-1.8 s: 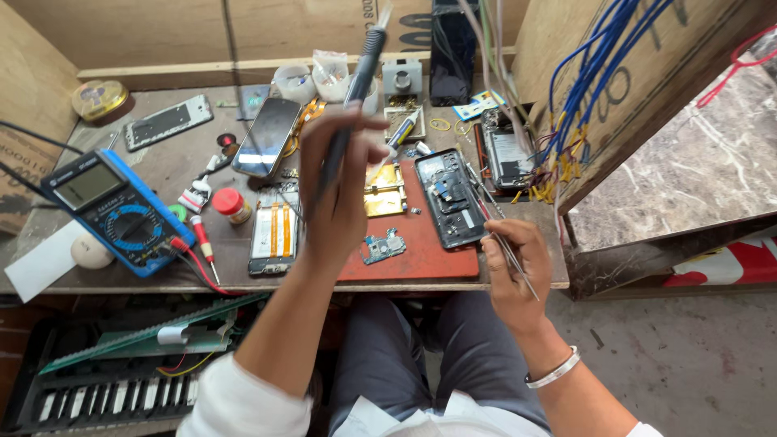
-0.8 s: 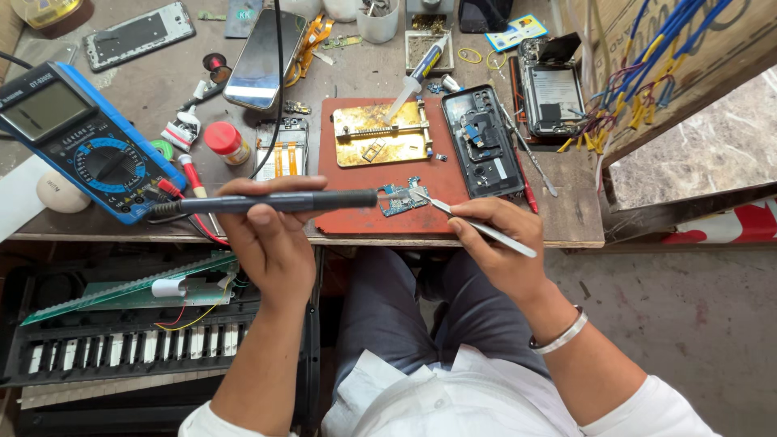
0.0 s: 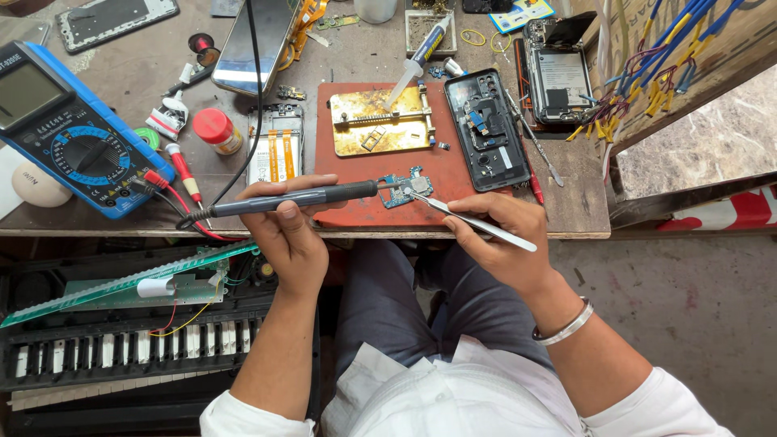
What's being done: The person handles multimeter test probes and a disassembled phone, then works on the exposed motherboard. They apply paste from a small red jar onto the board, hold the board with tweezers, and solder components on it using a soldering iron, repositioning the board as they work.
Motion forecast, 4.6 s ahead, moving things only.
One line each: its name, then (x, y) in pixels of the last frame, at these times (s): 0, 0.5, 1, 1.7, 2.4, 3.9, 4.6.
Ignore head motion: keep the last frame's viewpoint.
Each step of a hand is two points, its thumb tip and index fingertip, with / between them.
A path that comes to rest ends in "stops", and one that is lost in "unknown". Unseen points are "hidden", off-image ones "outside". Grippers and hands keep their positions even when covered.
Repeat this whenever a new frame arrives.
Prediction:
metal tweezers: (476, 222) (475, 224) (475, 223) (469, 220) (484, 195) (484, 175) (482, 182)
left hand: (288, 207)/(282, 185) (290, 206)/(284, 186) (292, 206)/(284, 186) (294, 207)/(283, 184) (294, 202)/(285, 183) (305, 197)/(297, 183) (303, 196)/(295, 182)
right hand: (450, 218)/(455, 205) (450, 219)/(455, 205) (448, 219)/(454, 204) (443, 216)/(451, 200) (458, 193)/(460, 185) (467, 163)/(462, 170) (463, 172)/(459, 178)

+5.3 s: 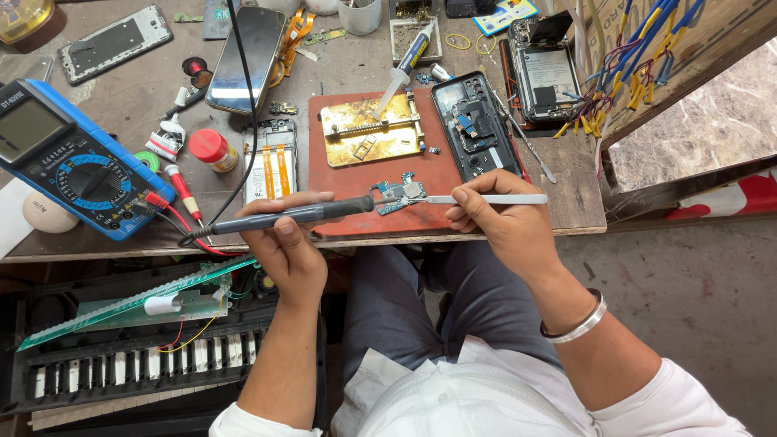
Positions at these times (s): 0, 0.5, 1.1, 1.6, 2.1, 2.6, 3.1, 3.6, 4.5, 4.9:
left hand: (286, 223)/(279, 203) (297, 223)/(287, 206) (303, 220)/(293, 205) (298, 221)/(288, 204) (308, 219)/(298, 206) (307, 219)/(298, 205) (308, 219)/(298, 206) (305, 218)/(294, 204) stops

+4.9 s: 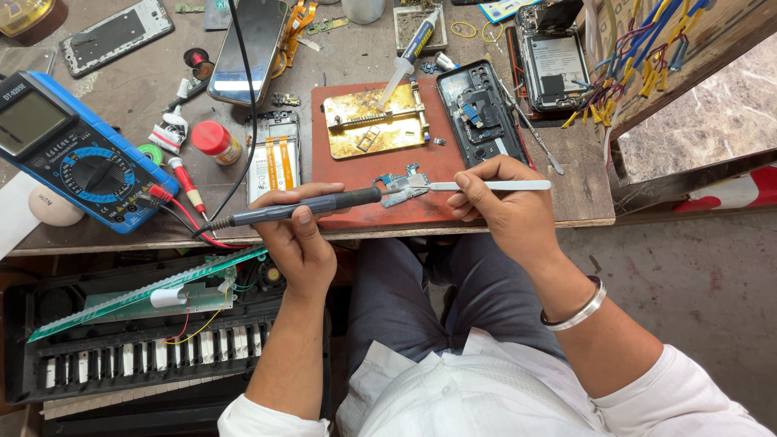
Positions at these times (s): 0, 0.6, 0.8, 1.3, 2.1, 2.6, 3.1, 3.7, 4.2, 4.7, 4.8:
grey-black soldering iron: (302, 206) (299, 209) (299, 210) (300, 211) (299, 208) (298, 208) (304, 207) (312, 207) (316, 206) stops
left hand: (305, 210)/(294, 196) (301, 211)/(291, 197) (301, 211)/(290, 197) (300, 212)/(290, 198) (299, 209)/(288, 197) (298, 209)/(287, 197) (305, 209)/(294, 196) (313, 209)/(302, 194) (318, 210)/(306, 195) (323, 207)/(312, 193) (324, 208)/(314, 194)

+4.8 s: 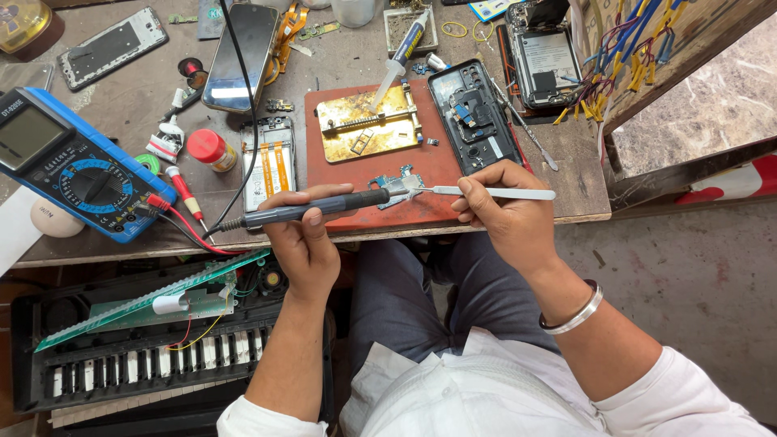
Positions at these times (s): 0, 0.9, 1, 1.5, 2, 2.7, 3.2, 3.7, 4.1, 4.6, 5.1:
grey-black soldering iron: (312, 209) (311, 208) (306, 209) (296, 212) (295, 210) (295, 211) (297, 212) (296, 213) (298, 211) (295, 212) (291, 214)
metal tweezers: (490, 192) (491, 192) (490, 192) (479, 192) (478, 190) (473, 191) (477, 193) stops
left hand: (315, 212)/(305, 199) (312, 214)/(301, 198) (308, 214)/(297, 199) (298, 214)/(286, 200) (298, 213)/(287, 200) (297, 213)/(287, 199) (297, 216)/(288, 201) (299, 215)/(288, 201) (299, 214)/(291, 200) (297, 214)/(286, 200) (292, 217)/(283, 202)
right hand: (468, 182)/(469, 187) (468, 182)/(469, 187) (468, 181)/(469, 186) (456, 182)/(457, 187) (455, 181)/(456, 185) (450, 181)/(452, 186) (454, 183)/(454, 188) stops

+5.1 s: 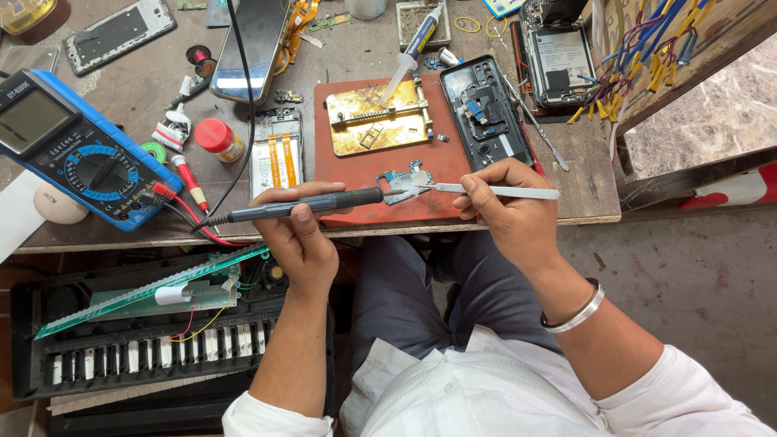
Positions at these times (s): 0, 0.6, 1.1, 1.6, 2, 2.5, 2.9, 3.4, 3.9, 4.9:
grey-black soldering iron: (302, 206) (301, 205) (296, 207) (295, 204) (295, 204) (295, 203) (287, 202) (287, 197) (268, 201) (288, 209)
metal tweezers: (494, 191) (482, 193) (474, 191) (470, 186) (467, 185) (474, 184) (489, 182) (498, 176) (443, 104) (456, 189)
left hand: (304, 209)/(294, 193) (302, 208)/(291, 193) (296, 211)/(284, 195) (294, 206)/(284, 194) (293, 205)/(284, 192) (293, 206)/(284, 192) (280, 205)/(271, 189) (275, 204)/(265, 186) (265, 205)/(252, 187) (295, 216)/(288, 221)
right hand: (470, 180)/(471, 185) (460, 183)/(460, 188) (451, 182)/(451, 185) (448, 177)/(446, 181) (446, 175)/(445, 178) (453, 175)/(453, 178) (473, 170)/(469, 174) (483, 164)/(478, 169) (417, 100)/(422, 102) (438, 189)/(433, 167)

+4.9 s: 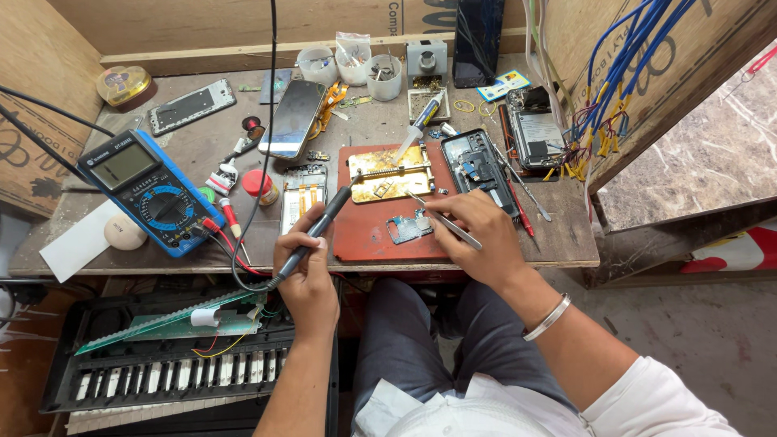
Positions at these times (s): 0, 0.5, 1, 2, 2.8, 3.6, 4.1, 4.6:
grey-black soldering iron: (318, 228) (327, 233) (322, 225) (405, 43) (432, 63) stops
metal tweezers: (447, 222) (446, 224) (458, 219) (484, 215) (486, 220) (486, 222) (478, 224) (476, 223)
left hand: (321, 239)/(315, 242) (333, 244)/(331, 252) (327, 232)/(317, 231) (439, 21)/(428, 10) (461, 46)/(467, 27) (505, 291)/(503, 282) unknown
right hand: (433, 222)/(429, 205) (438, 228)/(432, 213) (448, 219)/(447, 206) (471, 212)/(472, 202) (475, 219)/(475, 206) (473, 219)/(475, 206) (467, 220)/(467, 208) (463, 221)/(463, 207)

